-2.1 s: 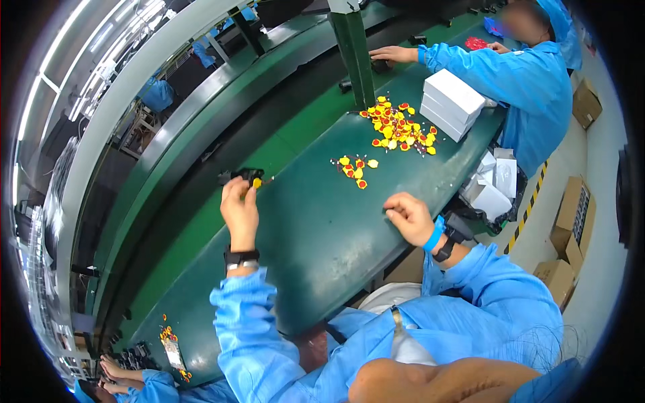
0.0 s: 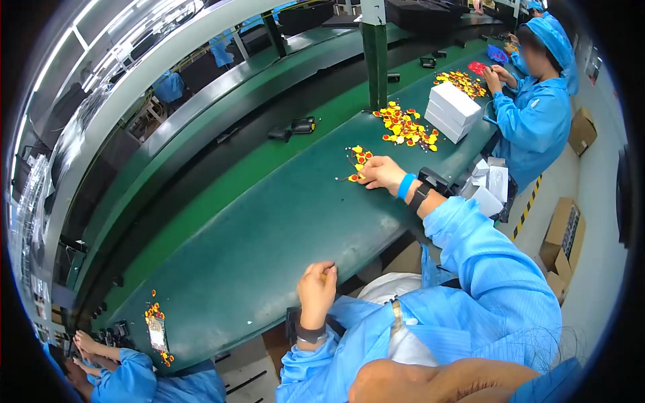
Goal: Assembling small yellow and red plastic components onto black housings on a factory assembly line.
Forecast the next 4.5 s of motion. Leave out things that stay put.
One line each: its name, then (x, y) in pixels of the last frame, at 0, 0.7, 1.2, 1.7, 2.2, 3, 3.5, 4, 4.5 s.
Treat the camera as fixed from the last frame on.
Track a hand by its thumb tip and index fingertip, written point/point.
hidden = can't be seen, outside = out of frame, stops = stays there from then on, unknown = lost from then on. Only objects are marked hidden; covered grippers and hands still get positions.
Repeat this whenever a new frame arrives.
yellow and red wired component: (363, 175) (344, 258) (338, 247) (341, 242) (343, 248) (346, 260) (346, 257) stops
small yellow-handled tool: hidden (347, 277) (343, 267) (329, 265) (334, 269) (343, 271) (349, 272) (345, 269) (343, 269)
left hand: (333, 269)/(331, 265) (333, 262)/(340, 256) (348, 255)/(340, 251) (331, 255)/(328, 251) (332, 258)/(330, 255) (339, 264)/(335, 254) (346, 261)/(346, 258) (349, 259)/(346, 254) (344, 259)/(343, 256)
right hand: (361, 169)/(363, 174) (349, 253)/(345, 249) (350, 251)/(347, 251) (353, 232)/(353, 228) (342, 244)/(344, 237) (349, 251)/(348, 258) (353, 251)/(353, 260) (353, 247)/(354, 252) (353, 248)/(354, 251)

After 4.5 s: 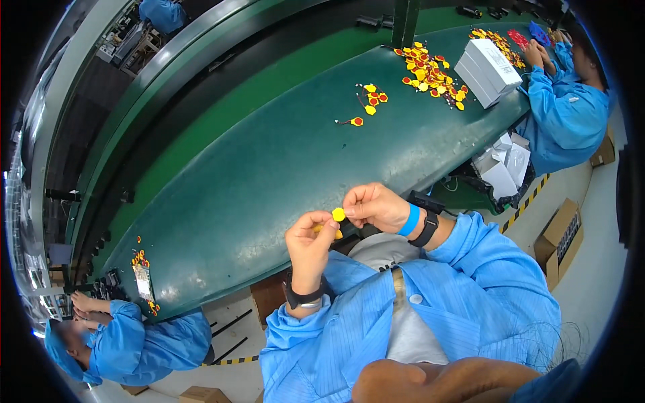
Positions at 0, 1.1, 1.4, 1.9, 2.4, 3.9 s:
yellow and red wired component: (339, 214) (390, 153) (389, 151) (389, 147) (387, 144) (378, 154)
small yellow-handled tool: (332, 232) hidden hidden (292, 304) (283, 301) hidden
left hand: (334, 219)/(333, 216) (293, 295)/(294, 298) (299, 293)/(294, 297) (282, 298)/(286, 299) (265, 301)/(274, 294) (259, 242)/(263, 257)
right hand: (347, 208)/(347, 210) (399, 153)/(398, 156) (397, 152)/(397, 155) (399, 148)/(396, 152) (395, 145)/(393, 147) (389, 157)/(391, 160)

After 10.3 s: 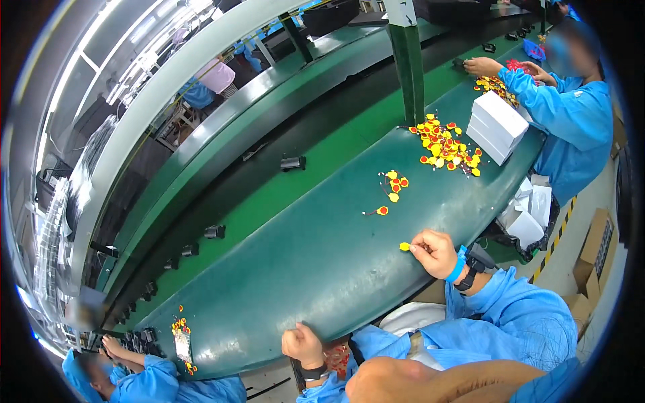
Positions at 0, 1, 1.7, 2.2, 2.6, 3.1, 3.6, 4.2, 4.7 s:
black plastic housing: (190, 251) (190, 251) (190, 251) (190, 251) (190, 251) (190, 251) (190, 251) (190, 251) (258, 154)
small yellow-handled tool: hidden hidden hidden hidden hidden hidden (300, 334) (236, 227) (244, 207)
left hand: (296, 324)/(301, 339) (297, 324)/(302, 338) (298, 322)/(301, 336) (297, 321)/(301, 335) (297, 323)/(302, 336) (298, 322)/(302, 336) (295, 318)/(292, 328) (225, 218)/(229, 221) (239, 197)/(239, 202)

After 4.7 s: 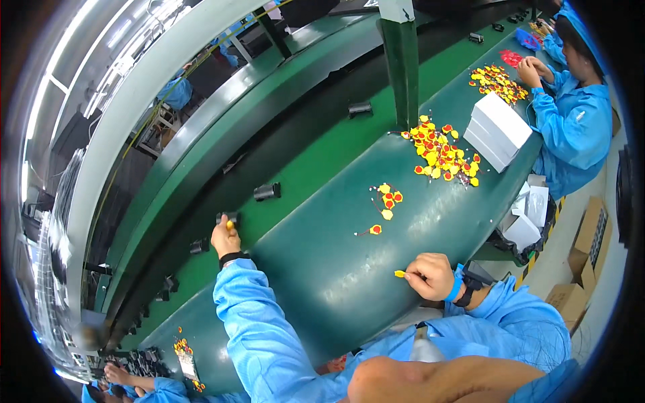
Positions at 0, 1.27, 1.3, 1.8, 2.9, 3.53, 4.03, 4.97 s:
black plastic housing: (228, 219) (356, 333) (355, 333) (349, 330) (351, 341) (285, 195) (321, 190) (321, 190)
yellow and red wired component: (399, 273) (362, 358) (361, 358) (353, 352) (362, 356) (294, 194) (335, 192) (335, 192)
yellow and red wired component: (376, 230) (376, 230) (376, 230) (376, 230) (376, 230) (376, 230) (369, 236) (383, 295)
small yellow-handled tool: (230, 225) hidden hidden hidden hidden hidden hidden (381, 298)
left hand: (223, 215)/(224, 221) (365, 324)/(362, 320) (366, 324)/(361, 320) (365, 323)/(360, 321) (365, 319)/(360, 321) (279, 194)/(275, 183) (300, 230)/(300, 223) (378, 287)/(379, 280)
right hand: (409, 276)/(413, 276) (376, 312)/(378, 312) (375, 312)/(378, 313) (370, 311)/(376, 311) (364, 311)/(368, 304) (411, 214)/(408, 192) (367, 240)/(369, 226) (396, 276)/(391, 273)

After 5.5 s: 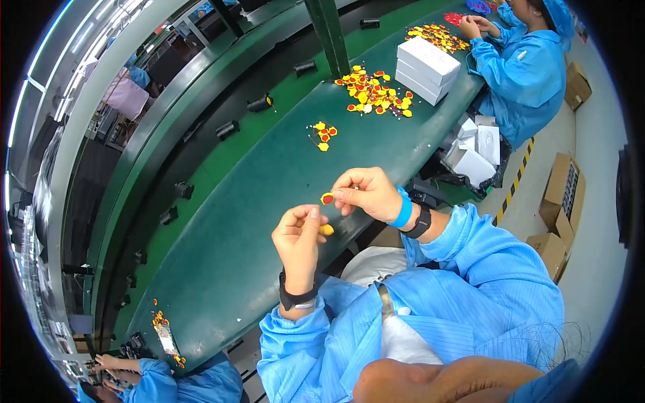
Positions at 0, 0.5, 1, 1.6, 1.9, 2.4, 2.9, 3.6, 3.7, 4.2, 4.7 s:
black plastic housing: (183, 189) (183, 189) (183, 189) (183, 189) (183, 189) (183, 189) (183, 189) (235, 118) (240, 115) (236, 133) (235, 143)
yellow and red wired component: (328, 198) (322, 205) (322, 204) (333, 191) (337, 193) (348, 180) (345, 176) stops
small yellow-handled tool: (326, 230) (327, 233) (327, 237) hidden hidden hidden (212, 205) (226, 150) (236, 146) (236, 148) (226, 171)
left hand: (315, 211)/(316, 205) (316, 212)/(322, 212) (317, 216)/(320, 216) (296, 336)/(290, 337) (315, 329)/(309, 329) (283, 329)/(282, 325) (204, 191)/(206, 187) (223, 137)/(222, 143) (230, 134)/(228, 139) (227, 141)/(227, 143) (217, 158)/(220, 163)
right hand: (336, 190)/(335, 195) (337, 208)/(332, 203) (335, 203)/(331, 202) (344, 184)/(340, 184) (344, 186)/(341, 183) (355, 177)/(360, 179) stops

